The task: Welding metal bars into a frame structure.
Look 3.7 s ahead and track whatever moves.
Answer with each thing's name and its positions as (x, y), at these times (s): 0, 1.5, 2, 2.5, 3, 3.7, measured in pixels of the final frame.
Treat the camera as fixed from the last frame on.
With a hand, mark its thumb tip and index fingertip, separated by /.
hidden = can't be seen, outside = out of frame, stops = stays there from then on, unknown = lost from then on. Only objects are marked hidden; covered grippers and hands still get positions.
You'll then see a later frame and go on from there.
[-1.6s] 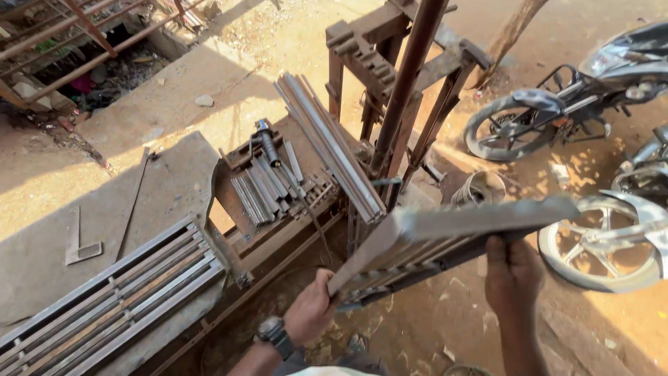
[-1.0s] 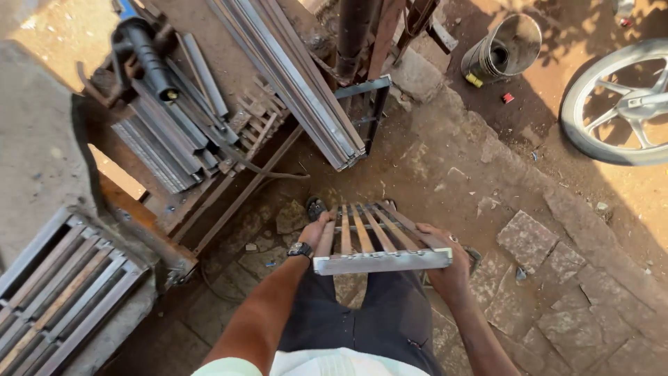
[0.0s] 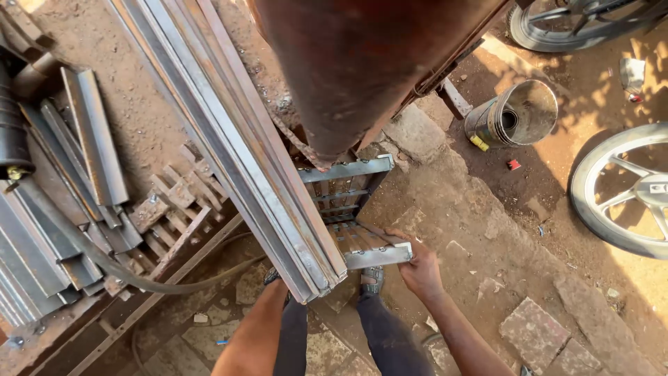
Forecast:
welded slatted steel grate: (360, 245) (399, 217) stops
short thin electrode stub: hidden hidden hidden (87, 352) (19, 359) (44, 345)
left hand: (303, 232)/(307, 232) outside outside outside outside outside
right hand: (395, 254)/(387, 242) outside outside (98, 361)/(111, 342) (23, 366)/(27, 353) (40, 353)/(57, 338)

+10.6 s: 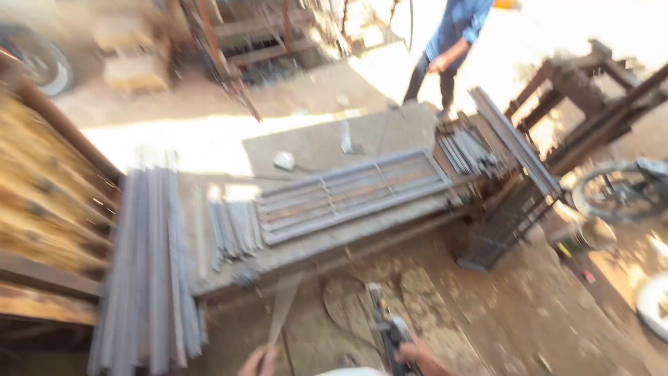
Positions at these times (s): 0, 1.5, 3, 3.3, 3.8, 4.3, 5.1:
black and blue electrode holder: (390, 332) (581, 173) (468, 79) hidden hidden hidden (464, 88)
long welding electrode: (282, 308) (524, 152) (445, 91) hidden hidden hidden hidden
long steel angle bar: hidden hidden hidden hidden hidden (175, 226) (178, 210)
long steel angle bar: hidden hidden hidden hidden hidden (180, 213) (187, 197)
left hand: (291, 347)/(288, 342) (434, 138)/(422, 114) (433, 272)/(411, 279) (380, 256)/(360, 258) (198, 288)/(175, 299) (182, 284)/(163, 294) (184, 259)/(164, 280)
right hand: (405, 360)/(396, 357) (591, 194)/(577, 197) (453, 112)/(460, 100) (444, 134)/(452, 118) unknown

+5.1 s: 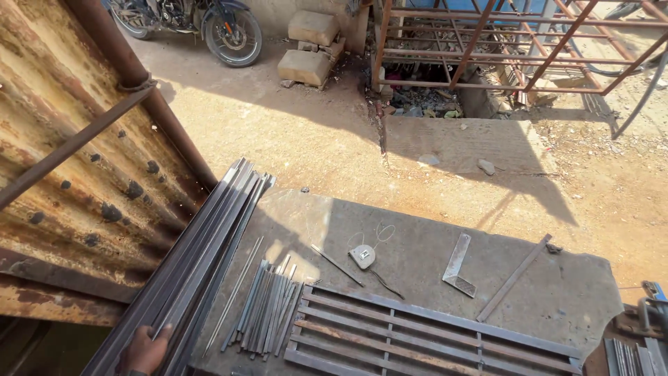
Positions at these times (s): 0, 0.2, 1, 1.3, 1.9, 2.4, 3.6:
long steel angle bar: (204, 256) (210, 251) (402, 353) (403, 328) (424, 301) (419, 290) (416, 300)
long steel angle bar: (209, 258) (214, 254) (419, 359) (421, 332) (443, 327) stops
left hand: (173, 324)/(152, 331) (196, 325)/(167, 337) (343, 356)/(342, 336) (345, 330)/(345, 309) (363, 298)/(364, 281) (363, 288)/(363, 274) (301, 283)/(300, 268)
right hand: (566, 258)/(564, 251) (565, 307)/(560, 298) (490, 368)/(482, 347) (485, 352)/(479, 336) (494, 326)/(491, 309) (488, 311)/(482, 296) (558, 331)/(568, 329)

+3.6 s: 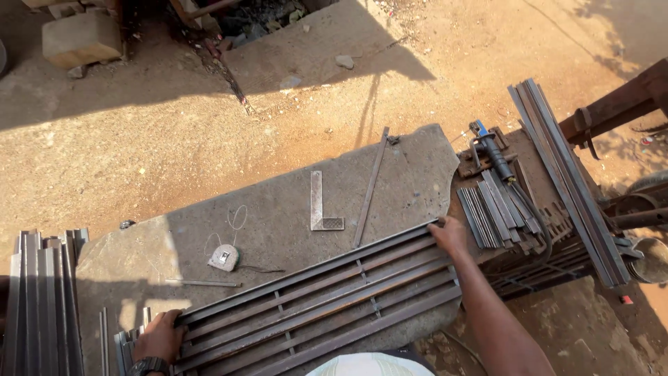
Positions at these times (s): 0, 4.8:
long steel angle bar: (305, 270) (282, 237)
long steel angle bar: (318, 310) (334, 324)
left hand: (185, 327)/(178, 311) outside
right hand: (430, 223)/(439, 215) (451, 284)/(447, 268)

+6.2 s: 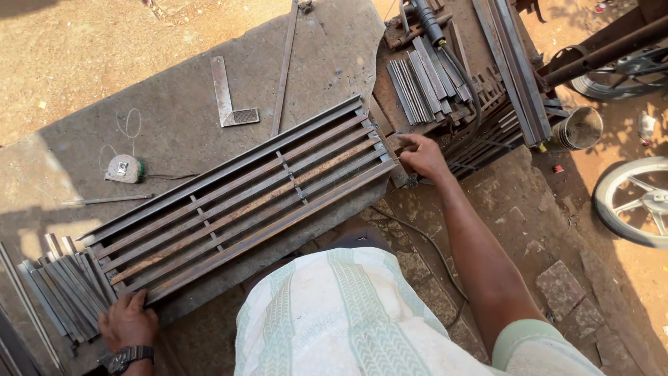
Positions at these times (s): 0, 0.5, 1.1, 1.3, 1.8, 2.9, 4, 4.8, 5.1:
long steel angle bar: (266, 232) (252, 228) stops
short steel angle piece: (400, 94) (400, 94) (384, 97) (382, 94) (383, 96) (380, 95) (376, 104) (363, 115) (363, 115)
left hand: (146, 310)/(145, 290) (236, 245)/(220, 214) (345, 185)/(326, 120) (344, 185)/(327, 121) (344, 184)/(322, 120) (340, 185)/(319, 122) stops
right hand: (402, 154)/(400, 136) (398, 128)/(402, 121) (395, 124)/(401, 116) (397, 121)/(398, 116) (398, 121)/(398, 113) (378, 126)/(393, 121) (378, 132)/(379, 119) (365, 140)/(366, 127) (365, 139)/(367, 127)

